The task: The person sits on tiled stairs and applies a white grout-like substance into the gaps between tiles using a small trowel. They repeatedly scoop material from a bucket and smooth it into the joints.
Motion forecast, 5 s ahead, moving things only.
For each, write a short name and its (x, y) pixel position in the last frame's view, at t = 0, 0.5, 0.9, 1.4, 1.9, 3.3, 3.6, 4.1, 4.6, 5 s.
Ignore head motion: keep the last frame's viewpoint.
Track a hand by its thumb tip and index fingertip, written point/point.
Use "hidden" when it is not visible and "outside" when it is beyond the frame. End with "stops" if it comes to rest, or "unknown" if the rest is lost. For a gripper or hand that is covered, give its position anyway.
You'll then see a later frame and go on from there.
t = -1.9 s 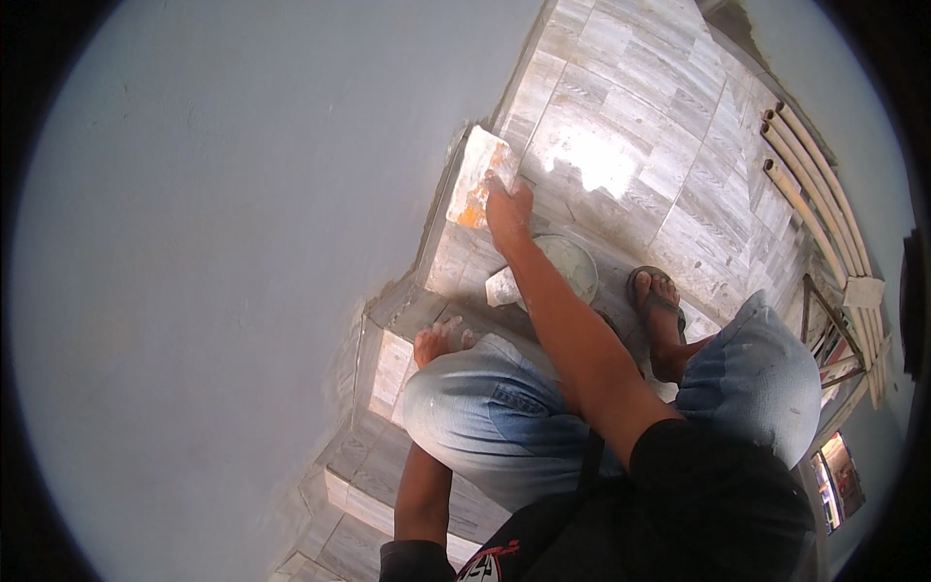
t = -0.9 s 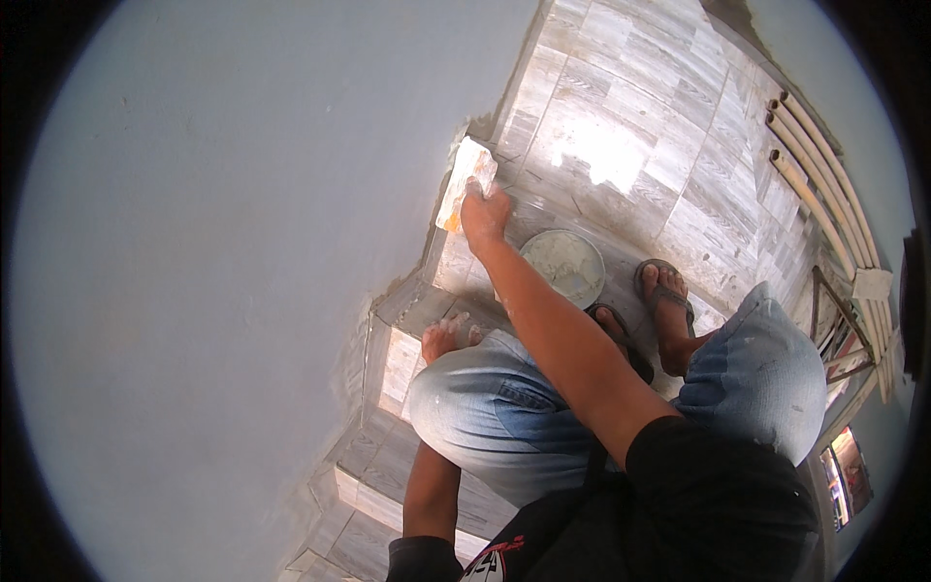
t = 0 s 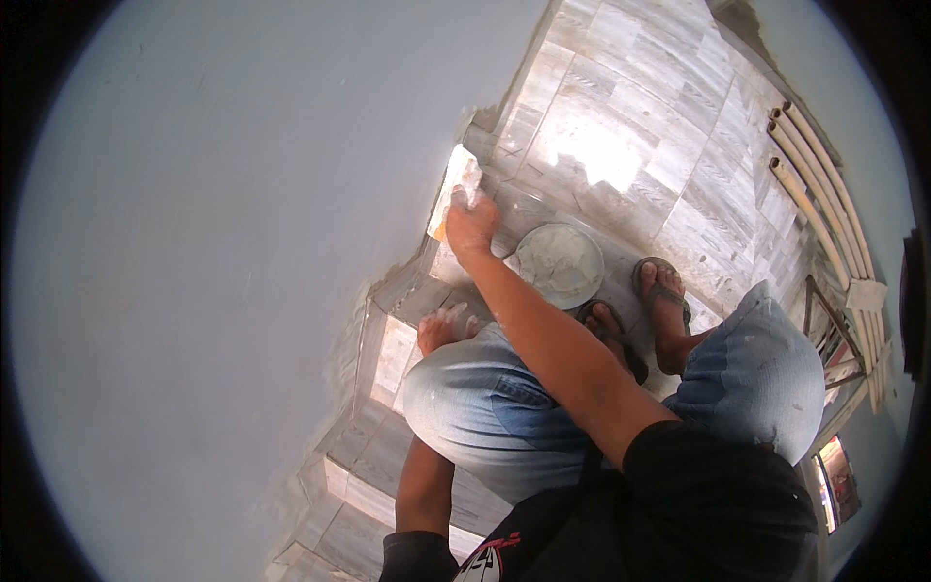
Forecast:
white and orange plastering trowel: (455, 191) (447, 199) (452, 197) (451, 195) (438, 229) (465, 146) (485, 133) (473, 220) (448, 224) (434, 212)
left hand: (471, 325)/(457, 308) (470, 329)/(453, 314) (470, 328)/(455, 311) (472, 325)/(457, 308) (468, 329)/(449, 316) (472, 324)/(458, 311) (472, 324)/(460, 308) (455, 326)/(430, 305) (453, 340)/(418, 324) (452, 337)/(414, 322)
right hand: (455, 192)/(457, 196) (446, 208)/(450, 211) (451, 206)/(455, 208) (449, 204)/(453, 204) (441, 238)/(445, 231) (483, 140)/(484, 138) (500, 127)/(498, 127) (482, 215)/(476, 214) (449, 225)/(446, 224) (430, 232)/(432, 226)

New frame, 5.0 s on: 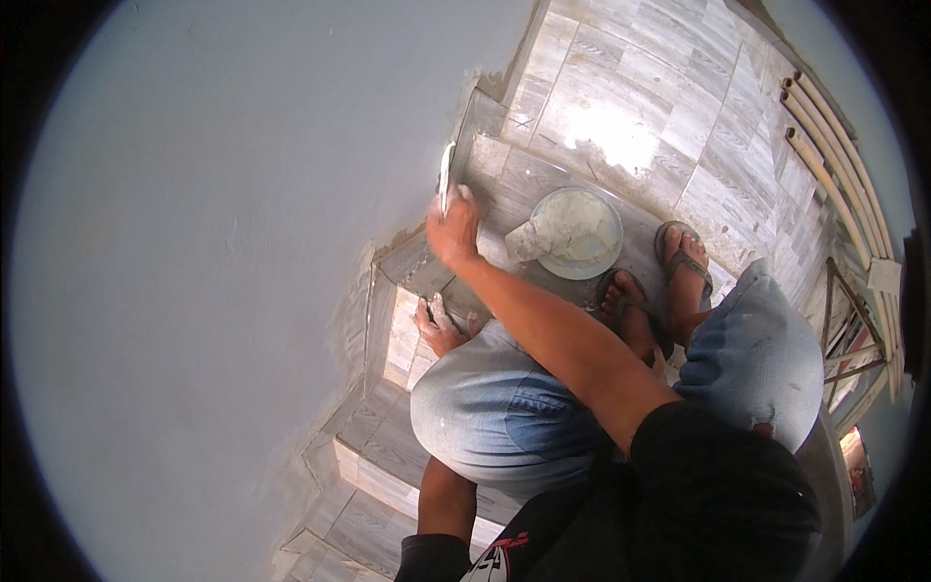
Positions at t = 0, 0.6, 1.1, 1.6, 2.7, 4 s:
white and orange plastering trowel: (445, 179) (451, 165) (461, 198) (469, 147) (429, 214) (463, 122)
right hand: (441, 199)/(444, 193) (440, 190)/(451, 170) (468, 208)/(469, 208) (470, 155)/(472, 156) (430, 237)/(433, 221) (484, 97)/(483, 98)

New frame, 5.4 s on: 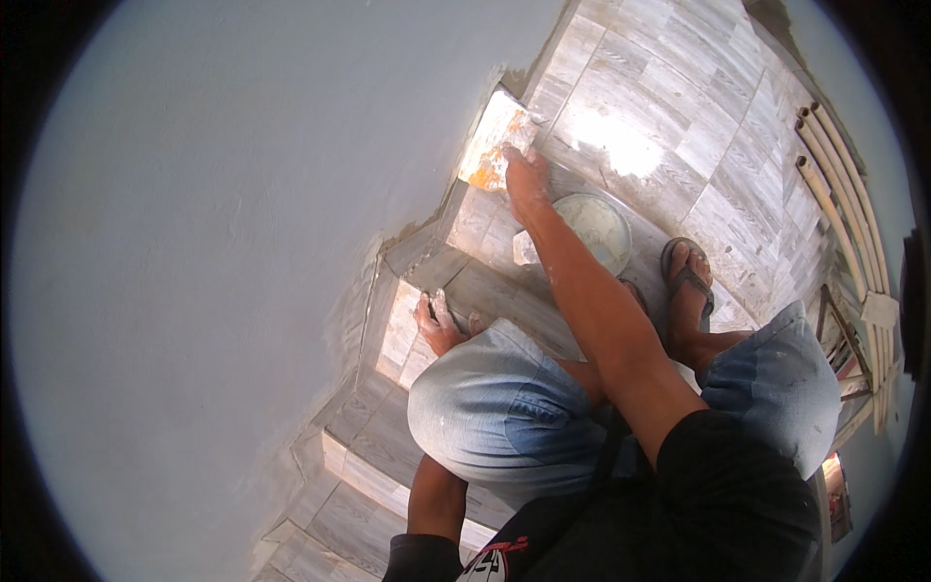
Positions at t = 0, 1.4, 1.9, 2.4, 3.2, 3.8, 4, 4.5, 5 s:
white and orange plastering trowel: (496, 140) (472, 225) (457, 168) (487, 191) (458, 194) (549, 235) (551, 224) (514, 178) (509, 176)
right hand: (507, 146)/(502, 141) (478, 197)/(471, 199) (467, 143)/(465, 147) (497, 195)/(496, 191) (468, 205)/(469, 217) (562, 233)/(554, 230) (562, 220)/(556, 218) (519, 170)/(517, 167) (515, 172)/(516, 165)

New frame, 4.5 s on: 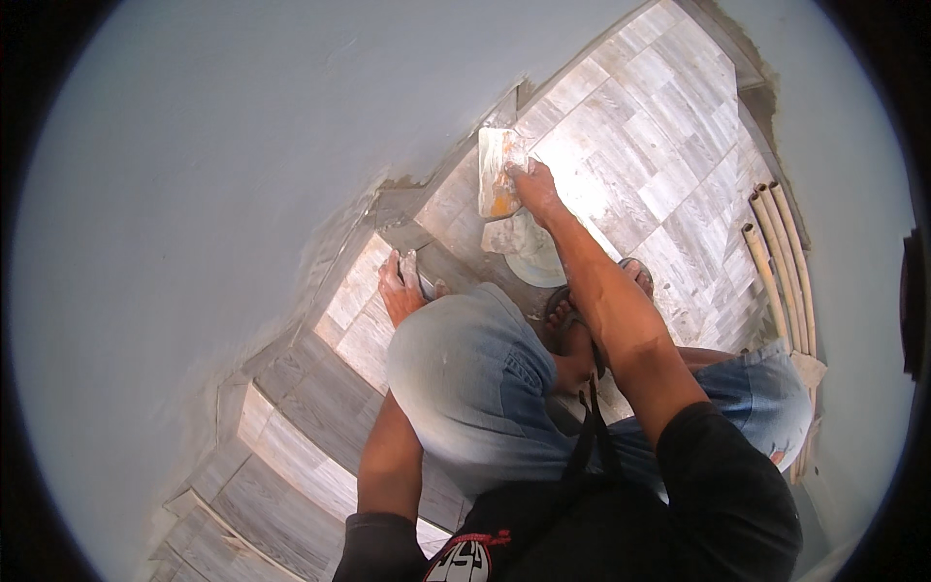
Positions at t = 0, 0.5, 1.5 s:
right hand: (510, 166)/(506, 164) (504, 167)/(504, 163) (494, 179)/(497, 173)

